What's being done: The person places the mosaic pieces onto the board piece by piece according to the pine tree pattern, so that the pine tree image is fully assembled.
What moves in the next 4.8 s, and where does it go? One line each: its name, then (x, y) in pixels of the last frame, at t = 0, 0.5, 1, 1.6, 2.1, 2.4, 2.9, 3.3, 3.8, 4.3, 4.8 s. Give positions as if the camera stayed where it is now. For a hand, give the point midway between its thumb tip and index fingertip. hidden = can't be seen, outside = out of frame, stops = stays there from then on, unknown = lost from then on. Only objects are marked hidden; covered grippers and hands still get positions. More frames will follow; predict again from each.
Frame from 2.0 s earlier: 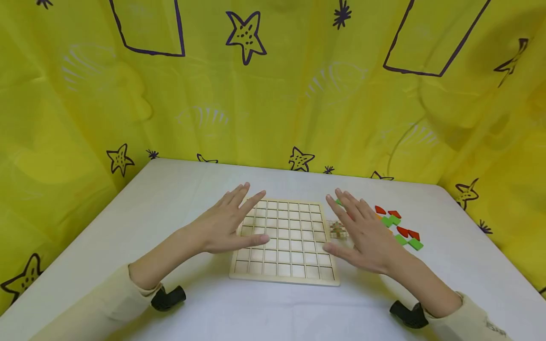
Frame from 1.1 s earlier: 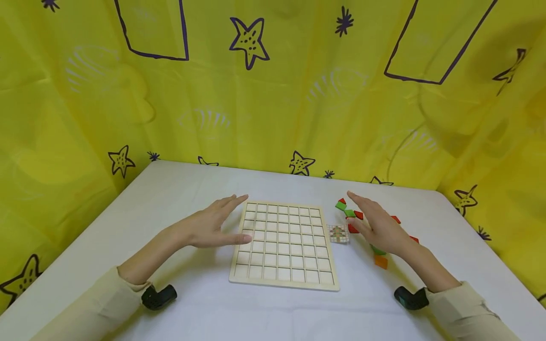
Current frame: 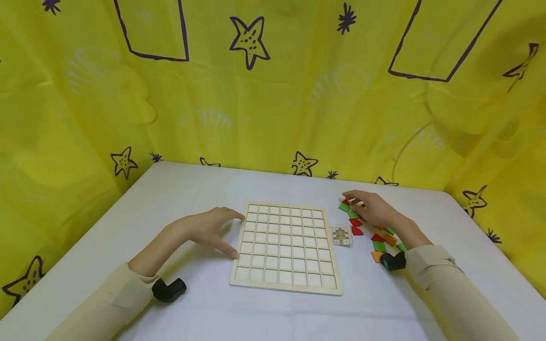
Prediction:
red triangle mosaic piece: (346, 202) (348, 202) (353, 202) (355, 201) (343, 203) (330, 204) (304, 205) (294, 205) (287, 207) (284, 210) (285, 212)
right hand: (351, 202) (350, 203) (350, 207) (354, 204) (345, 206) (333, 207) (307, 207) (297, 209) (287, 212) (285, 213) (291, 205)

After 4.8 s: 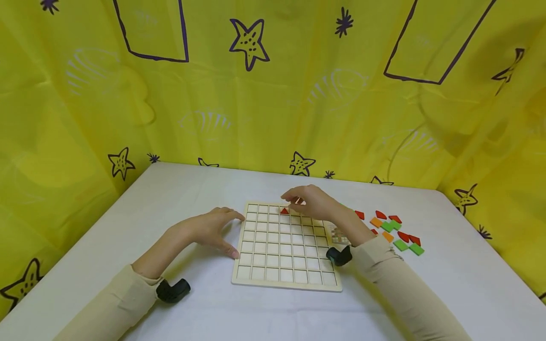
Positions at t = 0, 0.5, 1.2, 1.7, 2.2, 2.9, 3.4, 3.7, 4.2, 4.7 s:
green square mosaic piece: (401, 245) (401, 245) (401, 245) (401, 245) (401, 245) (401, 245) (396, 245) (389, 242) (356, 246) (328, 235)
right hand: (290, 204) (308, 203) (334, 219) (361, 227) (391, 237) (401, 247) (400, 250) (393, 247) (364, 251) (336, 240)

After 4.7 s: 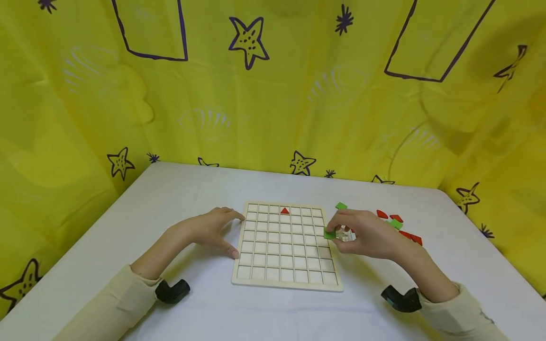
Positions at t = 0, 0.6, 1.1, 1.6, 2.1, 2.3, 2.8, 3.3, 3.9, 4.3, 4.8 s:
green square mosaic piece: (329, 235) (308, 224) (294, 220) (286, 219) stops
right hand: (337, 240) (314, 229) (299, 223) (291, 221) (293, 219) (302, 218) (333, 218) (357, 225) (358, 233) (357, 232) (361, 225)

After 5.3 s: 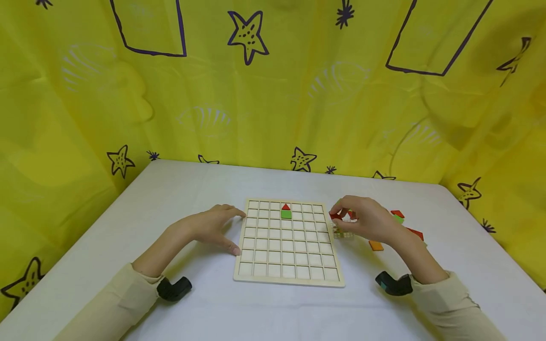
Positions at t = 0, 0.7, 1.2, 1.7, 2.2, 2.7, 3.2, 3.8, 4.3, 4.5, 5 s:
red trapezoid mosaic piece: (335, 216) (303, 213) (297, 213) stops
right hand: (337, 221) (303, 218) (298, 219) (303, 216) (334, 211) (361, 210) (363, 214) (363, 215) (364, 216) stops

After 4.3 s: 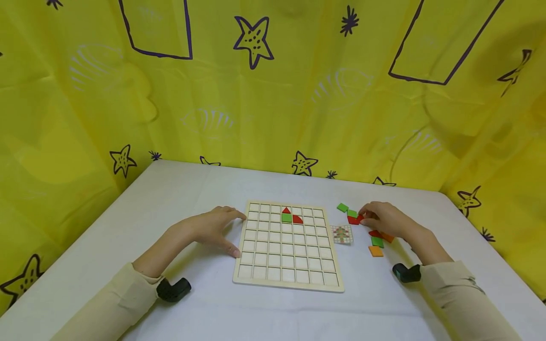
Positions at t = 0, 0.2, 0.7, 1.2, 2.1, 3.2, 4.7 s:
red trapezoid mosaic piece: (360, 218) (361, 219) (365, 220) (370, 223) (340, 211) (295, 212) (275, 218)
right hand: (364, 221) (364, 223) (365, 226) (373, 229) (346, 217) (300, 218) (288, 217)

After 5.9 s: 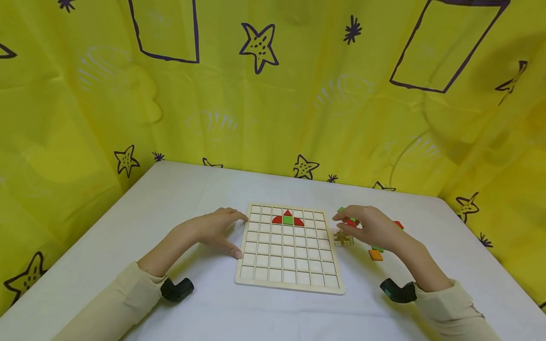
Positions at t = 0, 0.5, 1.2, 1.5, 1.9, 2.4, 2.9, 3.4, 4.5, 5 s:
orange square mosaic piece: (375, 255) (375, 255) (375, 255) (375, 255) (374, 255) (375, 254) (376, 253) (360, 248) (307, 232) (291, 230)
right hand: (342, 227) (362, 243) (379, 252) (379, 255) (377, 256) (380, 258) (382, 258) (368, 253) (315, 235) (299, 234)

